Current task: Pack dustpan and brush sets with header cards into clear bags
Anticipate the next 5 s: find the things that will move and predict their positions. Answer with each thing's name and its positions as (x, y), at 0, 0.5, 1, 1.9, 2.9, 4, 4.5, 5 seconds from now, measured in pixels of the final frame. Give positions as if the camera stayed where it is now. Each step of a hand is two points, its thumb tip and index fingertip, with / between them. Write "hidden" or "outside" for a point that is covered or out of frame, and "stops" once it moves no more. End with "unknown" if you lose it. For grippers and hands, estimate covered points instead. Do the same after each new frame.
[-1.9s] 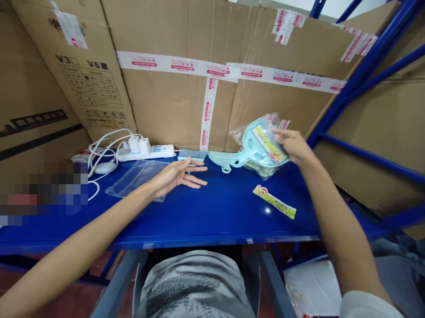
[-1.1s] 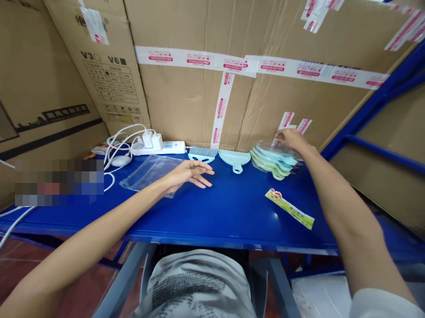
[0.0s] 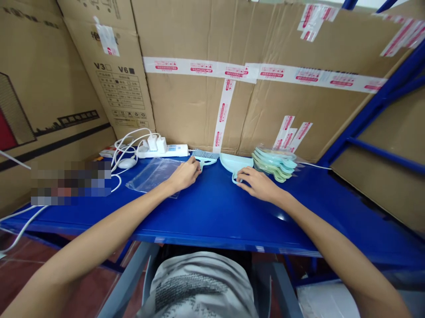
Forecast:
light blue hand brush: (206, 159) (224, 146) (257, 158) (255, 162) (228, 180) (226, 180) (222, 175) (221, 188)
light blue dustpan: (236, 164) (228, 179) (231, 179) (228, 185) (230, 184) (228, 181) (224, 177) (223, 190)
yellow-green header card: (290, 209) (290, 209) (290, 209) (290, 209) (290, 209) (290, 209) (290, 209) (272, 191)
left hand: (199, 170)/(199, 172) (203, 160)/(202, 162) (228, 198)/(233, 185) (207, 180)/(208, 172) (221, 193)/(221, 177) (214, 180)/(211, 172) (208, 175)/(207, 167) (208, 173)/(210, 175)
right hand: (237, 183)/(237, 184) (246, 174)/(238, 161) (257, 163)/(250, 159) (261, 160)/(264, 157) (231, 189)/(230, 183) (236, 178)/(233, 167) (258, 186)/(257, 179) (268, 183)/(265, 180)

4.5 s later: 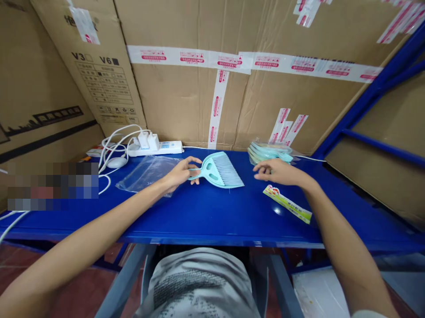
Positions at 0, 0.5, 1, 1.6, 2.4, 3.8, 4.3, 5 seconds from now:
light blue hand brush: (216, 170) (216, 184) (216, 184) (217, 197) (209, 199) (212, 185) (250, 149) (246, 167)
light blue dustpan: (219, 173) (218, 186) (218, 186) (221, 198) (215, 200) (217, 185) (255, 150) (251, 168)
yellow-green header card: (288, 204) (267, 184) (215, 172) (221, 186) (219, 189) (224, 181) (264, 149) (260, 163)
clear plastic bag: (149, 174) (149, 174) (149, 174) (149, 174) (149, 174) (149, 174) (218, 193) (210, 189)
left hand: (203, 171)/(201, 163) (202, 169)/(205, 171) (206, 170)/(207, 165) (214, 181)/(211, 164) (212, 185)/(212, 163) (203, 160)/(203, 160) (212, 185)/(217, 183) (201, 174)/(200, 161)
right hand: (254, 180)/(253, 174) (263, 178)/(261, 175) (232, 173)/(227, 170) (230, 189)/(225, 176) (227, 195)/(220, 175) (224, 184)/(223, 172) (256, 154)/(261, 147) (253, 172)/(252, 165)

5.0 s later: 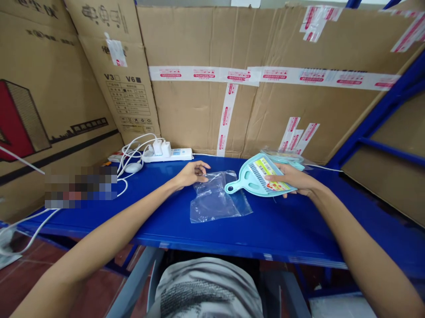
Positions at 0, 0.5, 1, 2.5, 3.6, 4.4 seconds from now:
light blue hand brush: (255, 177) (257, 173) (246, 165) (232, 175) (230, 178) (239, 173)
light blue dustpan: (260, 178) (261, 174) (251, 166) (237, 175) (235, 178) (244, 173)
yellow-green header card: (270, 174) (272, 172) (261, 167) (249, 177) (245, 179) (253, 176)
clear plastic bag: (219, 197) (218, 190) (225, 190) (220, 181) (220, 185) (235, 182)
left hand: (210, 182)/(209, 170) (210, 171)/(210, 167) (208, 162)/(210, 162) (216, 172)/(219, 168) (214, 171)/(218, 171) (211, 173)/(215, 174)
right hand: (263, 182)/(261, 174) (263, 179)/(263, 169) (253, 170)/(257, 162) (242, 180)/(250, 162) (248, 170)/(248, 160) (249, 174)/(256, 157)

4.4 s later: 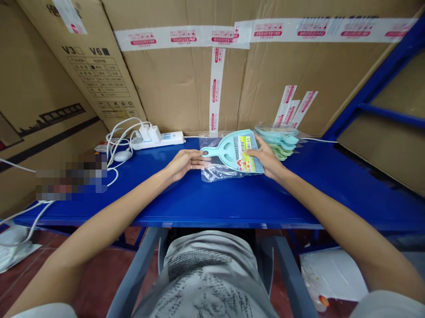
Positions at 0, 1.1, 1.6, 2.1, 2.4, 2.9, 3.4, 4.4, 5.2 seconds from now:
light blue hand brush: (232, 151) (219, 156) (251, 134) hidden hidden hidden hidden hidden hidden
light blue dustpan: (238, 151) (224, 156) (257, 133) hidden hidden hidden hidden hidden hidden
yellow-green header card: (246, 153) (234, 156) (267, 131) hidden hidden hidden hidden hidden hidden
clear plastic bag: (224, 159) (228, 158) (260, 133) hidden hidden hidden hidden hidden hidden
left hand: (204, 153)/(207, 154) (199, 154)/(202, 151) (201, 143)/(203, 147) (209, 155)/(207, 155) (210, 157)/(207, 156) (210, 161)/(208, 158) stops
right hand: (243, 150)/(250, 132) (238, 148)/(250, 143) (274, 129)/(288, 110) (289, 116)/(285, 117) (288, 114)/(293, 118) (284, 140)/(294, 140) (277, 149)/(288, 144) (269, 156)/(284, 137) (259, 156)/(277, 130)

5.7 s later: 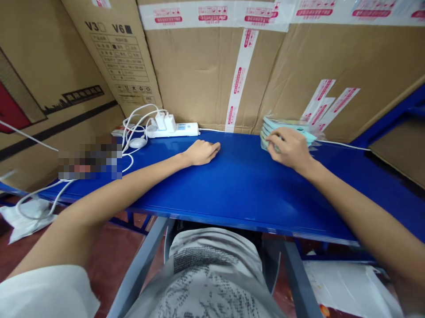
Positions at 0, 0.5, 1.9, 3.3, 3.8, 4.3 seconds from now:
right hand: (268, 141)/(263, 142) (263, 154)/(259, 155) (281, 153)/(294, 132) (292, 138)/(304, 131) (293, 138)/(308, 131) (295, 140)/(304, 140)

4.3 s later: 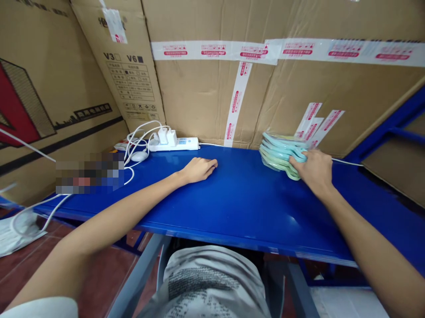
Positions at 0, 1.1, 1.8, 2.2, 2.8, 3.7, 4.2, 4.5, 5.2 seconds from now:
stack of bagged dustpan sets: (284, 148) (256, 161) (259, 163) (262, 162) (260, 168) (263, 173) (259, 177) (266, 173) (272, 162)
left hand: (213, 167)/(215, 168) (218, 164)/(223, 154) (223, 170)/(227, 170) (222, 169)/(225, 172) (223, 177)/(225, 179) (224, 177)/(223, 182) (224, 183)/(225, 186) (226, 178)/(223, 184) (225, 168)/(225, 171)
right hand: (290, 156)/(299, 157) (281, 165)/(286, 165) (284, 168)/(292, 167) (287, 169)/(298, 169) (284, 173)/(294, 172) (287, 174)/(292, 172) (284, 175)/(295, 176) (287, 175)/(294, 172) (297, 166)/(298, 161)

